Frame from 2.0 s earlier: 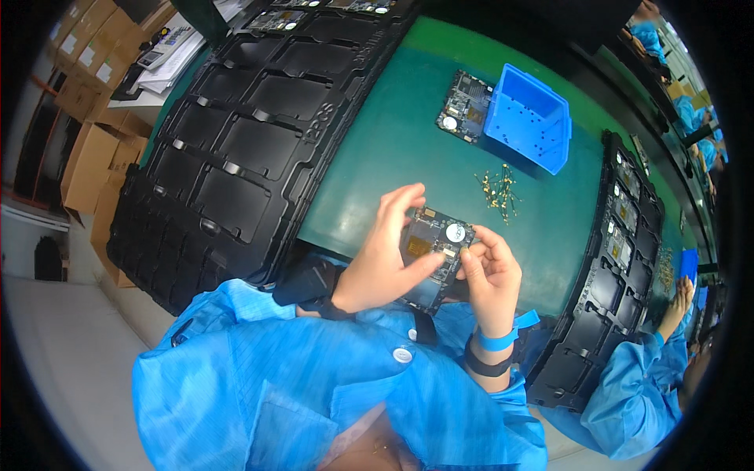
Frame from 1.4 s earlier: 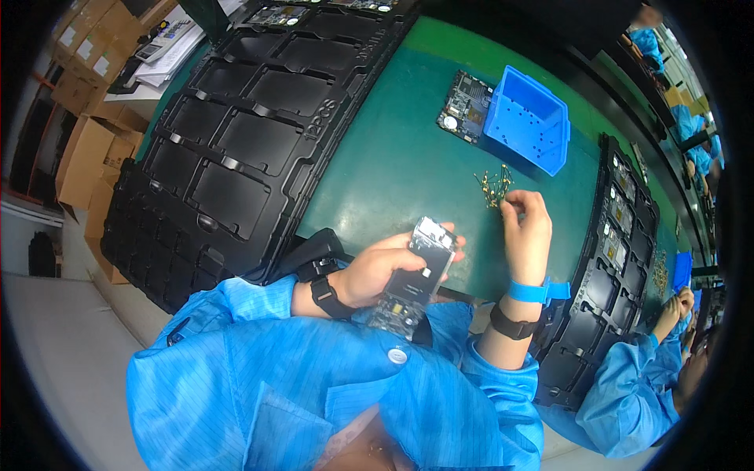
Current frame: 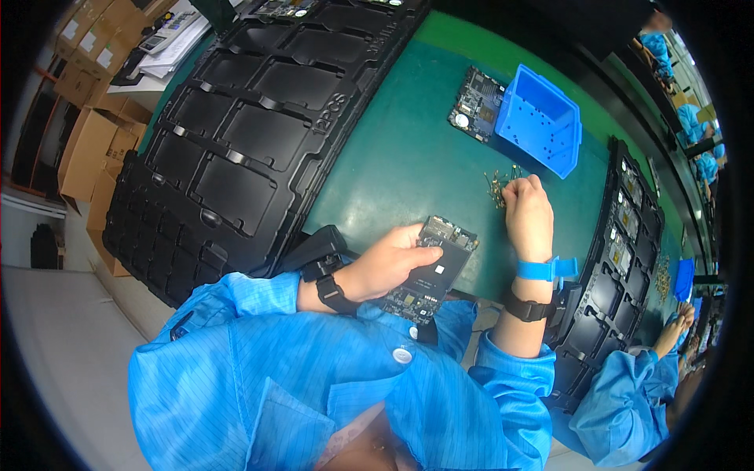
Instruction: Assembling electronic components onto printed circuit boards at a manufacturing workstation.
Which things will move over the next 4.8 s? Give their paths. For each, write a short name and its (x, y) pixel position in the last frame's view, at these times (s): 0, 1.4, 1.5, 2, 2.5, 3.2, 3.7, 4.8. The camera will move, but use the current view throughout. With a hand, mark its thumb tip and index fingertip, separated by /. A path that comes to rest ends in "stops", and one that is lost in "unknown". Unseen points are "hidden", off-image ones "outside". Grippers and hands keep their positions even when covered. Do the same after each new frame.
black printed circuit board: (431, 270) (422, 292) (423, 292) (428, 283) (430, 284) (432, 277) (450, 221) (424, 293)
short black cable with gold connectors: hidden (457, 266) (456, 265) (469, 263) (468, 251) (470, 253) (478, 272) (482, 256)
left hand: (441, 252)/(457, 244) (445, 267)/(452, 266) (445, 269)/(450, 266) (443, 256)/(448, 254) (444, 267)/(455, 238) (440, 264)/(443, 238) (414, 209)/(412, 190) (448, 276)/(447, 259)
right hand: (510, 191)/(513, 193) (460, 274)/(473, 262) (459, 271)/(470, 258) (464, 271)/(483, 243) (464, 258)/(467, 256) (472, 258)/(471, 256) (474, 277)/(478, 275) (487, 257)/(487, 255)

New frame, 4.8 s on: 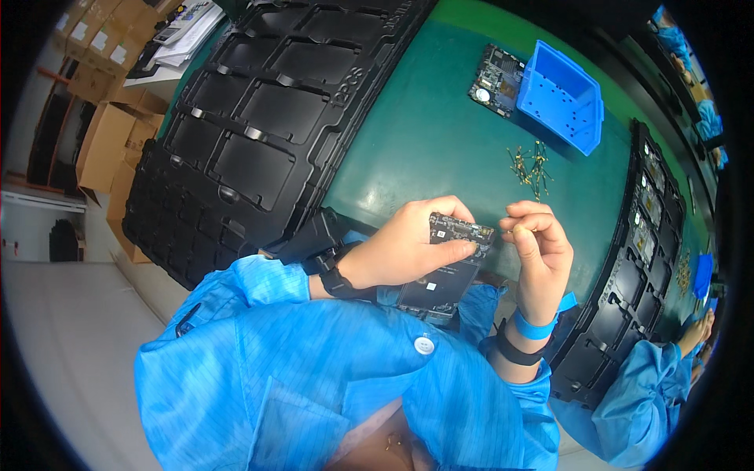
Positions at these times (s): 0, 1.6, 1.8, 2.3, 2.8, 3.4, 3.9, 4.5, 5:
black printed circuit board: (445, 271) (452, 292) (448, 272) (446, 286) stops
short black cable with gold connectors: (505, 231) (499, 251) (505, 242) (483, 238) stops
left hand: (471, 253)/(470, 235) (463, 272)/(459, 277) (456, 241)/(461, 242) (472, 256)/(455, 261) stops
right hand: (511, 233)/(511, 231) (502, 252)/(505, 253) (509, 242)/(511, 242) (486, 243)/(492, 242) (482, 246)/(487, 244) stops

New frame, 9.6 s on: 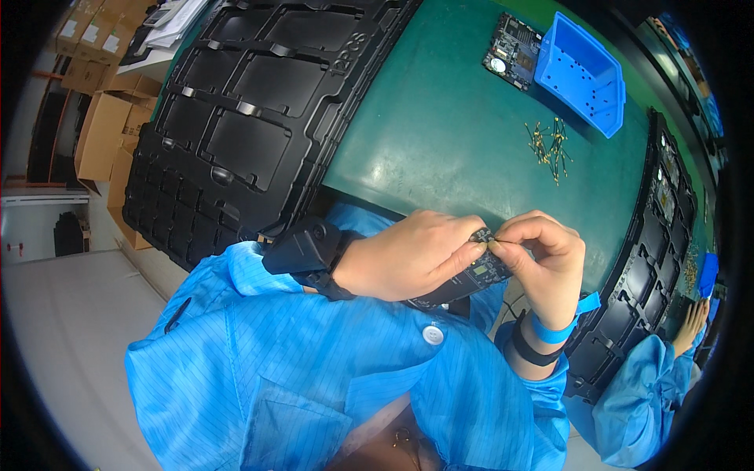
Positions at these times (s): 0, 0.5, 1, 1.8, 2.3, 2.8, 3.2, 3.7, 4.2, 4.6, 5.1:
black printed circuit board: (457, 281) (456, 280) (455, 281) (464, 274) (461, 258) (442, 232) (456, 244) (453, 280) (439, 273) (417, 274) (402, 285)
short black cable with gold connectors: (490, 240) (489, 237) (488, 238) (492, 228) (503, 204) (513, 181) (515, 206) (517, 238) (526, 262) (501, 278) (473, 296)
left hand: (478, 251)/(468, 252) (477, 250)/(467, 249) (477, 250)/(465, 249) (484, 249)/(476, 240) (484, 219)/(486, 215) (479, 181)/(504, 209) (469, 193)/(510, 225) (503, 262)/(504, 231) (490, 280)/(494, 252) (462, 290)/(466, 269) (449, 294)/(451, 274)
right hand: (494, 247)/(501, 241) (493, 247)/(500, 241) (493, 245)/(500, 242) (497, 236)/(497, 228) (513, 233)/(514, 198) (503, 244)/(556, 208) (519, 221)/(515, 218) (512, 248)/(517, 236) (537, 266)/(512, 258) (506, 289)/(502, 285) (478, 293)/(482, 293)

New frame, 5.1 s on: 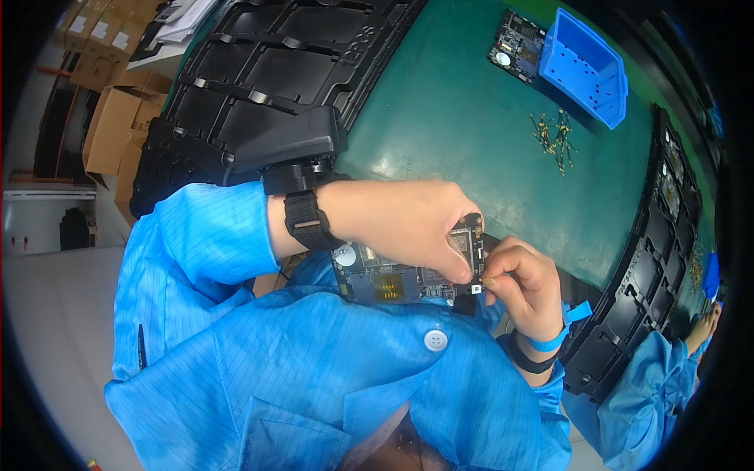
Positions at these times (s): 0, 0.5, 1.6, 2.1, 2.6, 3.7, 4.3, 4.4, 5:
black printed circuit board: (410, 270) (407, 280) (408, 284) (411, 283) (410, 288) stops
right hand: (486, 279)/(490, 278) (482, 288)/(491, 275) (489, 278)/(503, 267) (480, 271)/(491, 268) (480, 281)/(493, 273) stops

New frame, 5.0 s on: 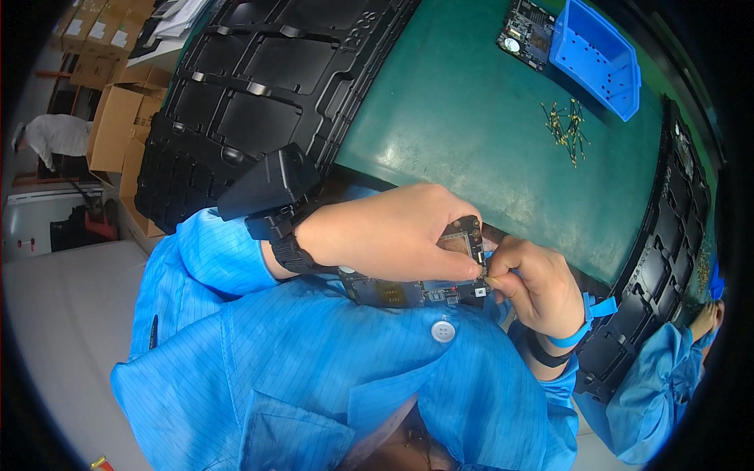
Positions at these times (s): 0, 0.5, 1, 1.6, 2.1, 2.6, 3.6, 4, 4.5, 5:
right hand: (486, 283)/(497, 275) (486, 284)/(497, 274) (484, 283)/(491, 272) (480, 283)/(482, 278) stops

